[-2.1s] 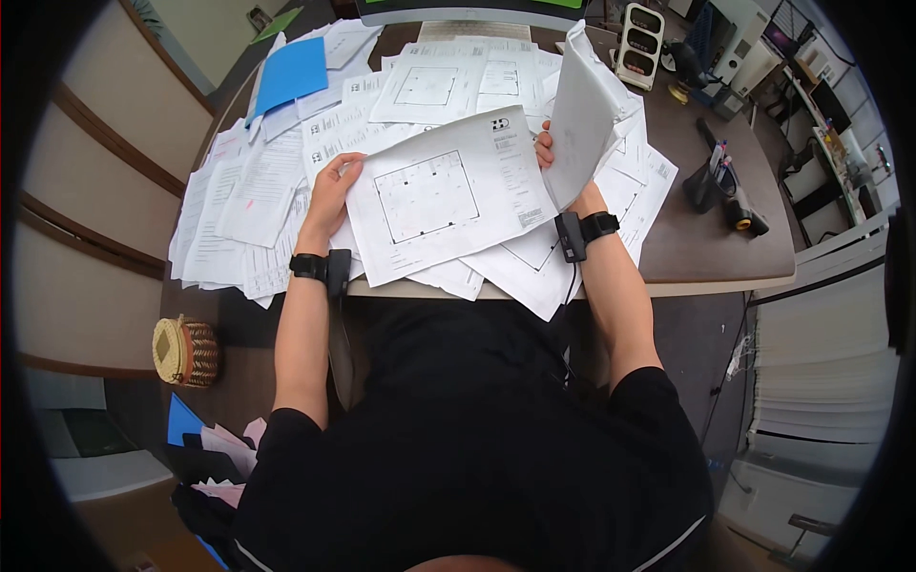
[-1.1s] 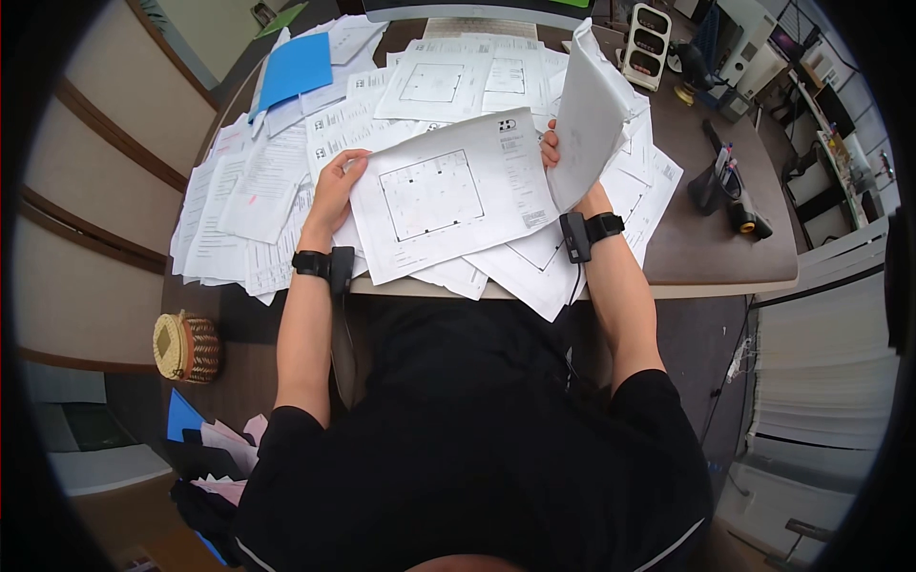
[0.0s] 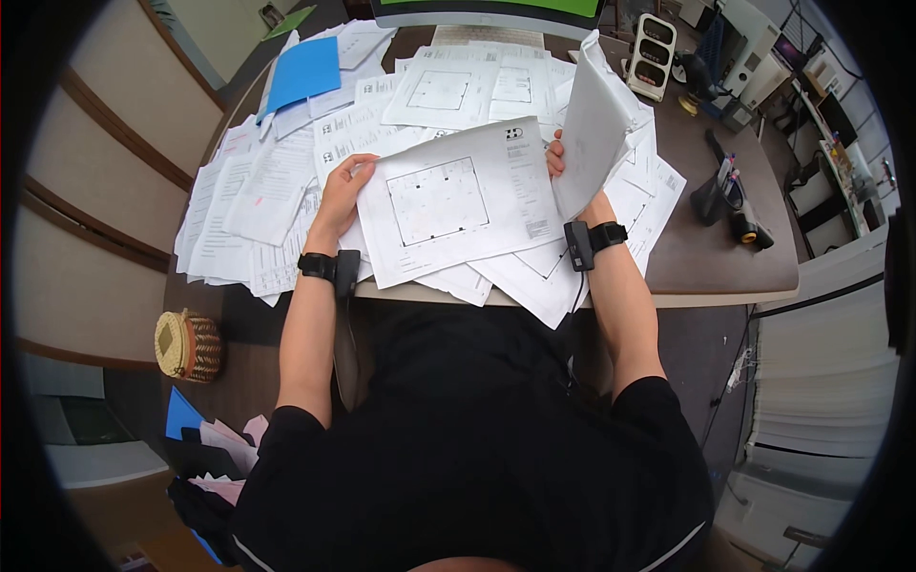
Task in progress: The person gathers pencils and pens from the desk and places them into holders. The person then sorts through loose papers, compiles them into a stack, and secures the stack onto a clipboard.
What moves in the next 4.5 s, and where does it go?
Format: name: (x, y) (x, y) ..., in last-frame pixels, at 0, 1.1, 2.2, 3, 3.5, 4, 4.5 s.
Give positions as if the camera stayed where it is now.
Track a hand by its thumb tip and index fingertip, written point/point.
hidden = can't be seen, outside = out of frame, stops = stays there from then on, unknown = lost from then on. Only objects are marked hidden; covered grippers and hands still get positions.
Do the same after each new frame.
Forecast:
stack of white papers: (597, 126) (527, 118) (533, 110) (511, 121) (557, 109) (571, 106) (573, 104)
floor plan sheet: (442, 90) (442, 90) (442, 90) (442, 90) (442, 90) (444, 95) (416, 136)
left hand: (373, 166)/(379, 160) (444, 121)/(441, 108) (420, 125)/(430, 113) (452, 148)/(444, 122) (407, 116)/(401, 111) (395, 117)/(386, 117) (355, 152)/(359, 135)
right hand: (575, 135)/(558, 136) (551, 133)/(535, 130) (551, 132)/(540, 126) (547, 133)/(554, 125) (555, 135)/(549, 128) (565, 132)/(559, 124) (563, 132)/(556, 125)

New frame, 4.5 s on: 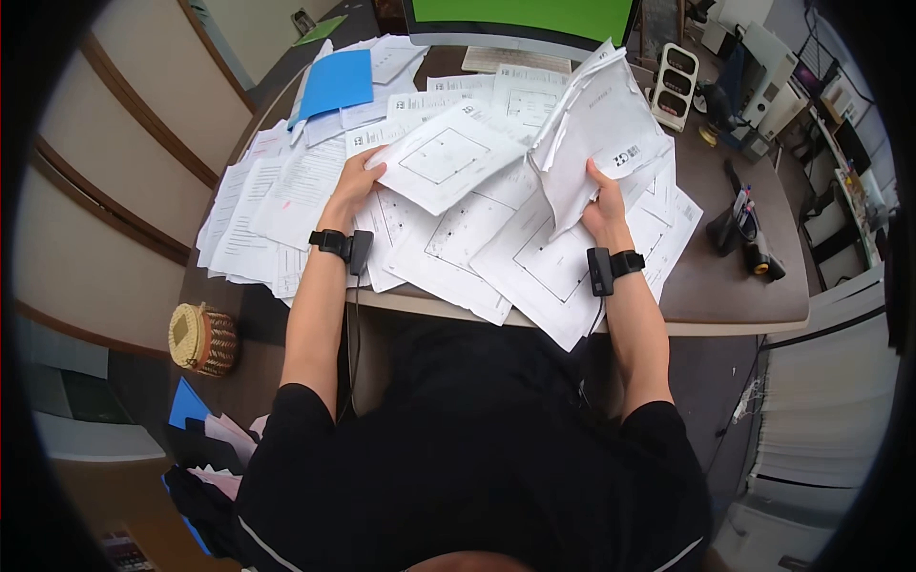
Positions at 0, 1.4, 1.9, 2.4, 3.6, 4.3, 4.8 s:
stack of white papers: (598, 133) (607, 130) (607, 130) (613, 140) (623, 164) stops
floor plan sheet: (448, 156) (432, 178) (430, 169) (431, 159) (434, 174) hidden hidden
left hand: (385, 166)/(390, 150) (378, 160)/(381, 152) stops
right hand: (588, 160)/(581, 153) (592, 161)/(581, 156) (592, 162)/(582, 156) (600, 162)/(585, 156) (613, 166)/(591, 159) stops

